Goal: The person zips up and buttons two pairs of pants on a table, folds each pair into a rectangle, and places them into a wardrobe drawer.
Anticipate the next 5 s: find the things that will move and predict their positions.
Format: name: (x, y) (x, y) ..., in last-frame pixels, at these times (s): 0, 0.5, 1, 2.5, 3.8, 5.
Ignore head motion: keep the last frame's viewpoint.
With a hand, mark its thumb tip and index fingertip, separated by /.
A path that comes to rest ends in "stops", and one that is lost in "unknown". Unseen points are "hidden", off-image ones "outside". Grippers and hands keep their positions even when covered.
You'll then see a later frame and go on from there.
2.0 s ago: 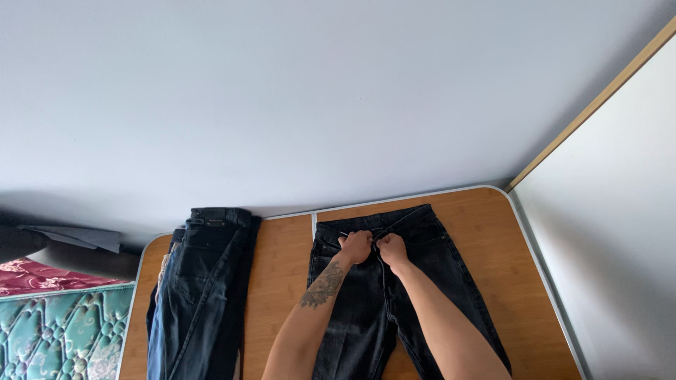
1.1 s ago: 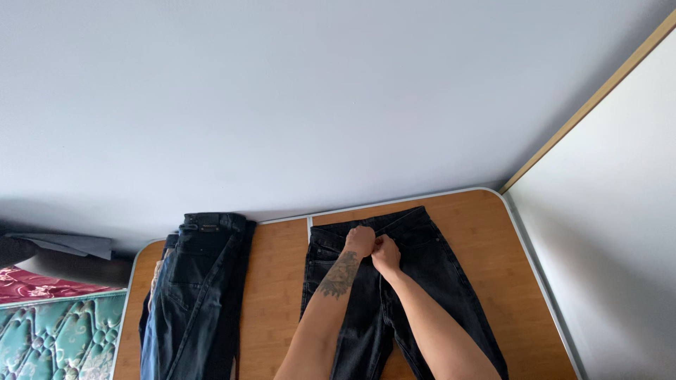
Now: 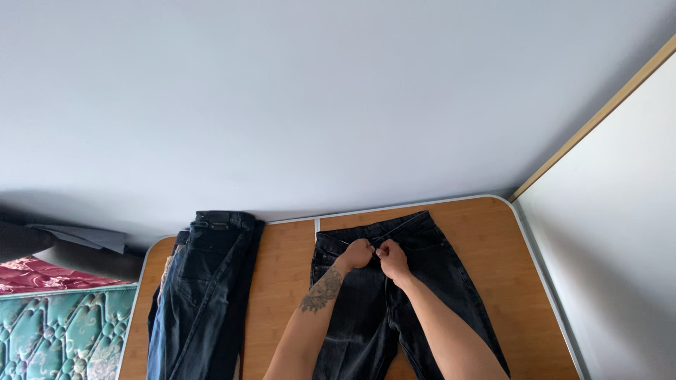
faded black jeans: (388, 298) (387, 298) (385, 301) outside outside outside
left hand: (372, 248)/(370, 251) (372, 249)/(369, 244) (345, 249)/(335, 233) outside unknown
right hand: (378, 251)/(380, 254) (378, 251)/(379, 254) (378, 246)/(381, 248) outside unknown

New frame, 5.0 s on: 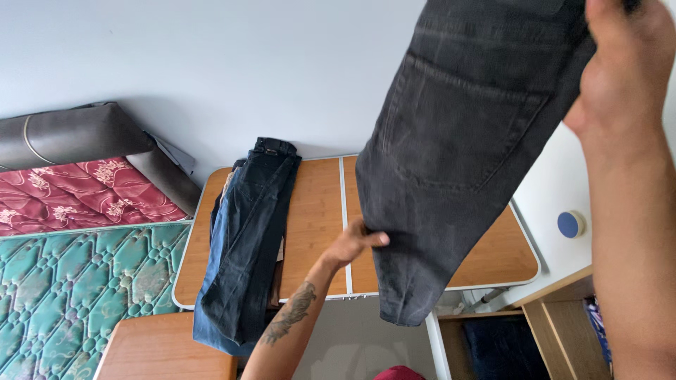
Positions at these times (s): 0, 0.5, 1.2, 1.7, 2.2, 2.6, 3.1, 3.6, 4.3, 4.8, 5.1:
faded black jeans: (444, 158) (478, 155) (480, 189) (381, 180) (361, 204) stops
left hand: (387, 239)/(382, 220) (405, 303)/(406, 300) (317, 279)/(317, 265) (233, 190)/(218, 174) (262, 223)/(250, 220) (239, 215)/(226, 229) (239, 214)/(229, 225) (232, 218)/(213, 221) (314, 201)/(310, 187) (323, 205)/(321, 191) (307, 198)/(299, 180)
right hand: (597, 1)/outside (615, 16)/(610, 0) (581, 100)/(581, 89) (526, 173)/(526, 161) (451, 198)/(463, 187) (462, 198)/(477, 188) (479, 201)/(483, 210) (484, 203)/(506, 212) (403, 182)/(399, 173) (393, 199)/(398, 186) (389, 202)/(396, 187)

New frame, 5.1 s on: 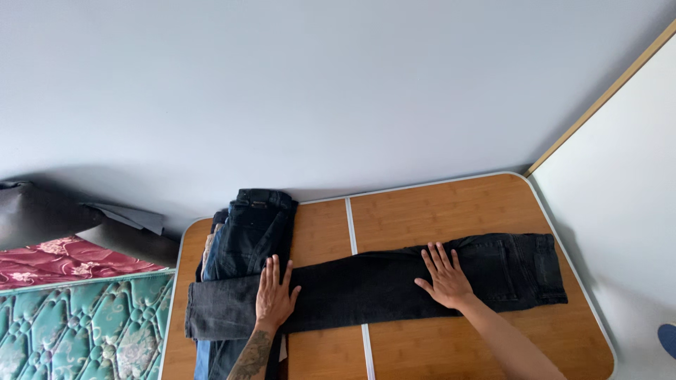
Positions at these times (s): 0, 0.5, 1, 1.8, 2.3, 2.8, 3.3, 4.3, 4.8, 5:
faded black jeans: (380, 287) (382, 283) (383, 285) (354, 270) (426, 263) (437, 268) (432, 269) (428, 273) (445, 258) (443, 257)
left hand: (301, 283)/(288, 257) (220, 297)/(200, 301) (206, 312)/(198, 323) (239, 201)/(229, 203) (449, 203)/(430, 200) (398, 268)/(395, 243) (393, 264)/(393, 240) (375, 287)/(371, 257) (429, 296)/(434, 253) (440, 294)/(441, 251)
right hand: (416, 279)/(424, 250) (417, 279)/(424, 252) (419, 281)/(426, 255) (389, 266)/(394, 239) (414, 252)/(409, 243) (508, 241)/(489, 234) (497, 254)/(513, 244) (493, 265)/(508, 272) (511, 227)/(513, 223) (483, 218)/(498, 202)

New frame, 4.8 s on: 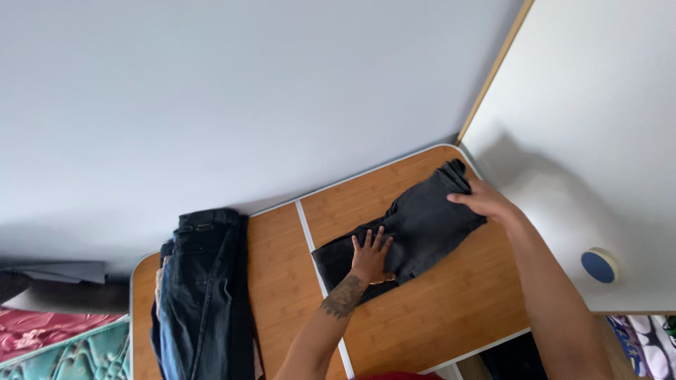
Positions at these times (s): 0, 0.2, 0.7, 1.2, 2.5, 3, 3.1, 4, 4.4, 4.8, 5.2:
faded black jeans: (399, 241) (397, 240) (382, 255) (369, 262) (367, 255) (377, 264) (377, 263) (354, 244) (398, 270) (487, 329) outside
left hand: (393, 280)/(390, 238) (404, 275)/(397, 235) (335, 232)/(342, 237) (348, 261)/(304, 243) (354, 270)/(330, 263) (353, 261)/(335, 265) (353, 261)/(336, 262) (321, 241)/(318, 220) (365, 257)/(361, 234) (464, 303)/(463, 282) (555, 373)/(549, 344)
right hand: (449, 198)/(452, 193) (420, 195)/(432, 178) (358, 255)/(370, 234) (386, 253)/(390, 230) (382, 247)/(401, 236) (384, 242)/(395, 244) (383, 243)/(390, 246) (374, 233)/(379, 220) (428, 269)/(431, 253) (537, 349)/(530, 329) outside

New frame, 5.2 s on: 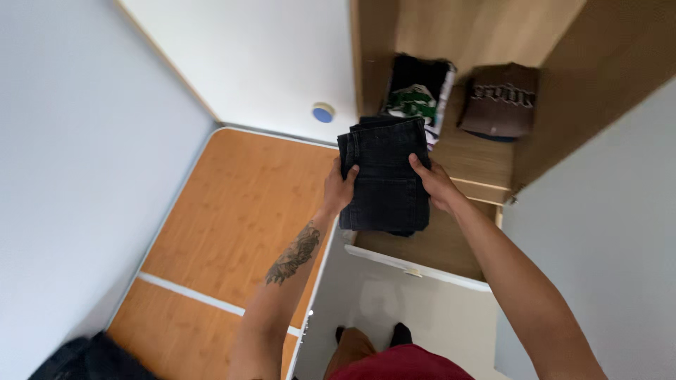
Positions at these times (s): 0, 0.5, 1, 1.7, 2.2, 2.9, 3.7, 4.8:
faded black jeans: (384, 175) (467, 231) (518, 204) (531, 200) (526, 205) (542, 202) (528, 190) (489, 205)
left hand: (355, 166)/(346, 155) (442, 218)/(427, 207) (492, 188)/(482, 178) (517, 218)/(521, 207) (509, 220)/(513, 207) (511, 207)/(521, 197) (504, 200)/(510, 187) (477, 207)/(488, 187)
right hand: (411, 155)/(416, 157) (489, 221)/(485, 225) (536, 191)/(553, 201) (536, 200)/(557, 180) (537, 201)/(562, 186) (560, 205)/(555, 183) (539, 185)/(551, 174) (523, 197)/(529, 173)

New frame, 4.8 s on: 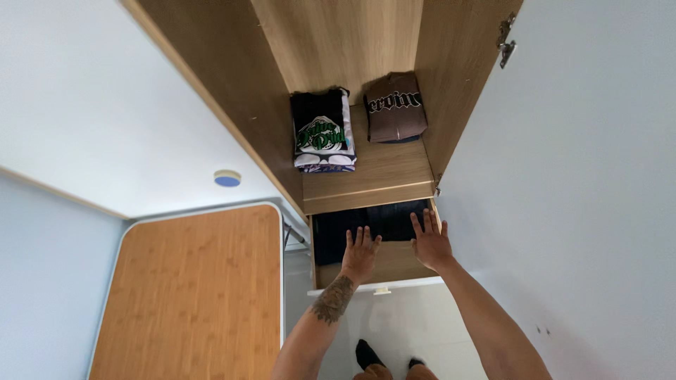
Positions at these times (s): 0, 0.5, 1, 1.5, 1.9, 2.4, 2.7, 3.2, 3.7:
left hand: (373, 257)/(380, 234) (359, 296)/(362, 266) (304, 341)/(306, 304) outside outside outside outside outside outside
right hand: (414, 241)/(415, 215) (407, 278)/(404, 247) (364, 305)/(360, 272) (265, 362)/(253, 326) outside/(140, 368) outside outside outside outside

